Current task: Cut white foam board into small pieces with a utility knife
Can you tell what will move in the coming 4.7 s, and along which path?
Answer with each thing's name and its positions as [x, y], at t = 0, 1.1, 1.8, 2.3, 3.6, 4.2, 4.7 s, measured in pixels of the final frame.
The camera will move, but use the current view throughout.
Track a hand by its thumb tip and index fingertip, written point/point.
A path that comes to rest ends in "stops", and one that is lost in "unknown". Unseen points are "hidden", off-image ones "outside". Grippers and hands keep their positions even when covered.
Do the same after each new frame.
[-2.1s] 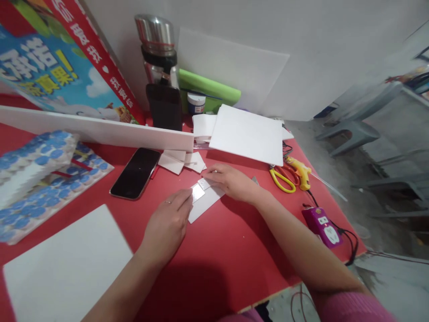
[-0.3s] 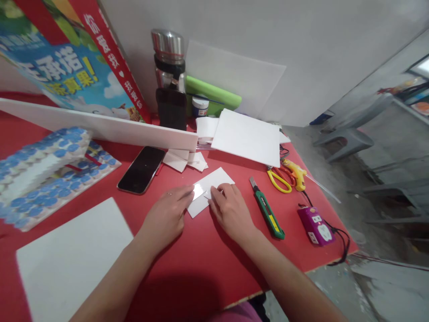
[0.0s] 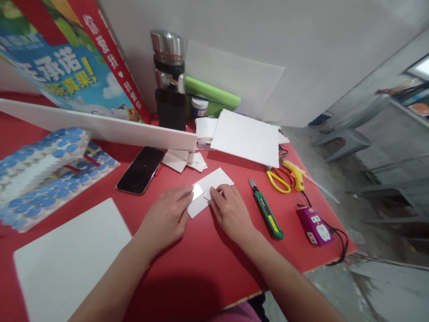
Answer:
small white foam board piece: [196, 191] [197, 191] [195, 191] [176, 176] [185, 197] stops
small white foam board piece: [208, 193] [208, 195] [206, 199] [187, 197] [201, 204] [203, 215] [197, 194]
left hand: [185, 206]/[196, 195] [186, 205]/[197, 195] [187, 203]/[195, 194] [173, 187]/[172, 177] [191, 208]/[187, 183] [189, 204]/[188, 190] [190, 205]/[187, 189]
right hand: [211, 199]/[209, 190] [216, 202]/[209, 189] [212, 205]/[207, 196] [183, 206]/[191, 201] [195, 198]/[190, 177] [205, 225]/[206, 215] [194, 190]/[201, 187]

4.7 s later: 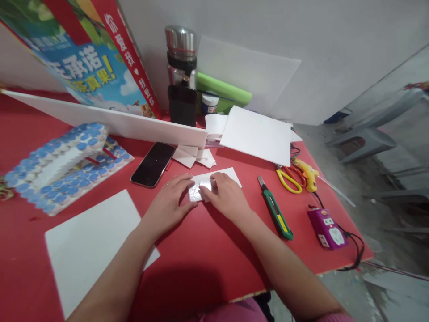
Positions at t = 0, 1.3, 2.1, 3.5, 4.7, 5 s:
left hand: [198, 199]/[196, 184] [198, 198]/[205, 191] [200, 198]/[204, 191] [206, 199]/[206, 191] [205, 197]/[204, 188] [201, 201]/[209, 191]
right hand: [203, 185]/[209, 182] [203, 199]/[196, 180] [231, 169]/[227, 163] [217, 201]/[213, 187] [213, 197]/[212, 183] [211, 204]/[211, 186]

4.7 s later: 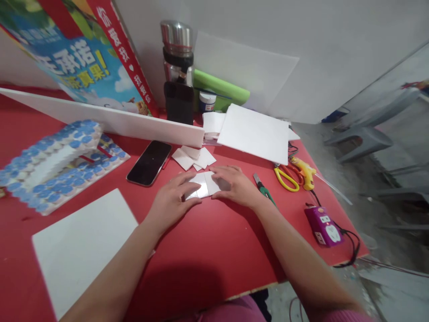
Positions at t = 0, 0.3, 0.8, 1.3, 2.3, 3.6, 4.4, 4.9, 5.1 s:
rectangular white foam board strip: [204, 184] [207, 187] [213, 187] [210, 189] [209, 189] [211, 188] [205, 189] stops
small white foam board piece: [190, 187] [190, 187] [193, 188] [186, 190] [190, 190] [192, 189] [188, 192] [183, 196] [183, 196]
small white foam board piece: [200, 187] [202, 189] [202, 188] [195, 190] [205, 191] [204, 189] [199, 194] [195, 194] [195, 194]
small white foam board piece: [212, 185] [213, 189] [215, 188] [215, 188] [215, 188] [215, 188] [208, 195] stops
small white foam board piece: [207, 157] [207, 157] [207, 157] [203, 156] [232, 190] [232, 187] [230, 189] stops
left hand: [202, 196]/[201, 187] [198, 199]/[206, 190] [194, 198]/[207, 191] [192, 200]/[206, 194] [193, 200]/[206, 194] [194, 201]/[207, 194] [198, 203]/[207, 193] [164, 173]/[174, 163] [144, 168]/[156, 166]
right hand: [211, 196]/[210, 181] [208, 203]/[208, 185] [240, 149]/[234, 154] [203, 166]/[208, 155] [236, 197]/[229, 193] [233, 198]/[230, 190] [205, 207]/[205, 199] [205, 202]/[209, 203] [205, 204]/[208, 203]

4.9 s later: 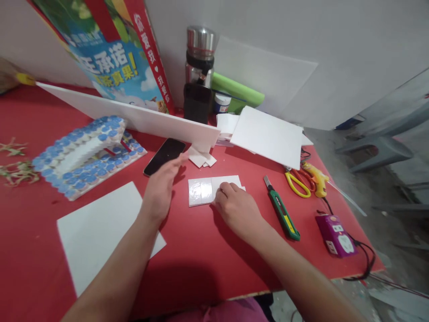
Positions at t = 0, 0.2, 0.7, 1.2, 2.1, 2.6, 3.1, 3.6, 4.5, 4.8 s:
rectangular white foam board strip: [214, 190] [214, 190] [214, 190] [214, 190] [214, 190] [215, 190] [223, 197] [221, 198] [232, 196] [228, 200]
small white foam board piece: [194, 192] [194, 192] [194, 192] [194, 192] [194, 192] [195, 192] [201, 191] [201, 191] [192, 176] [204, 183]
small white foam board piece: [206, 191] [206, 191] [206, 191] [206, 191] [206, 191] [206, 191] [216, 191] [224, 175] [230, 172] [230, 172]
small white foam board piece: [218, 192] [218, 192] [219, 191] [219, 191] [219, 191] [219, 192] [238, 173] stops
small white foam board piece: [240, 190] [240, 189] [238, 191] [238, 191] [223, 153] [227, 160] stops
left hand: [181, 168]/[190, 160] [163, 162]/[173, 161] [167, 163]/[176, 162] [177, 164]/[182, 164] [190, 169]/[189, 166] [205, 210]/[202, 175] [207, 209]/[210, 180] [205, 209]/[213, 177] [194, 177]/[193, 159] [208, 192]/[202, 167]
right hand: [215, 199]/[218, 201] [215, 202]/[218, 201] [229, 212]/[211, 192] unknown

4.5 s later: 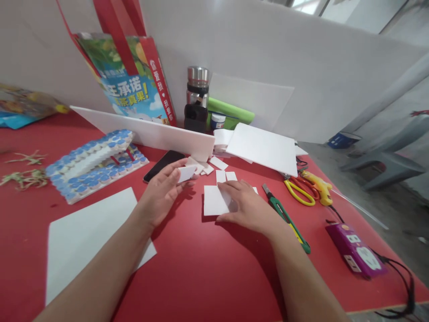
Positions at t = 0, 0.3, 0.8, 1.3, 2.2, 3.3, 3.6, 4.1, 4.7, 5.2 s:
rectangular white foam board strip: [229, 200] [225, 205] [231, 203] [231, 203] [237, 178] [235, 208] [229, 206] [234, 200] stops
small white foam board piece: [187, 174] [198, 181] [202, 195] [208, 204] [203, 186] [199, 178] [190, 177] [193, 175] [211, 206] [215, 206]
left hand: [187, 171]/[190, 162] [202, 189]/[198, 170] [210, 197]/[203, 173] [217, 215]/[214, 190] [211, 192]/[204, 172] [207, 186]/[196, 172] [196, 177]/[191, 168] [199, 181]/[192, 170] [220, 220]/[217, 198] [224, 219]/[219, 194]
right hand: [215, 219]/[215, 188] [216, 227]/[212, 192] [272, 168]/[264, 158] [282, 165]/[277, 156] [264, 170]/[265, 161] [240, 224]/[217, 208] [233, 223]/[214, 198] [239, 218]/[219, 192] [230, 219]/[213, 200] [231, 216]/[212, 194]

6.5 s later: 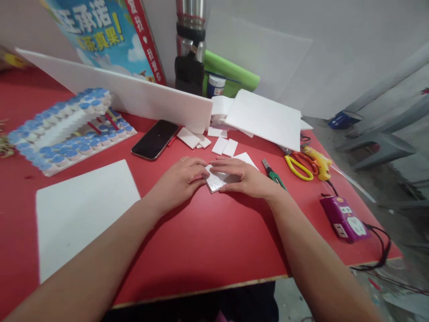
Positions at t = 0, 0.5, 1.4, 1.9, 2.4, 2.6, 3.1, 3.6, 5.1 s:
left hand: [209, 180]/[210, 181] [209, 178]/[208, 183] [207, 178]/[208, 182] [181, 166]/[193, 158] [216, 193]/[209, 171] [213, 186]/[209, 169] [203, 168]/[208, 169] [201, 168]/[207, 174] [197, 166]/[203, 167]

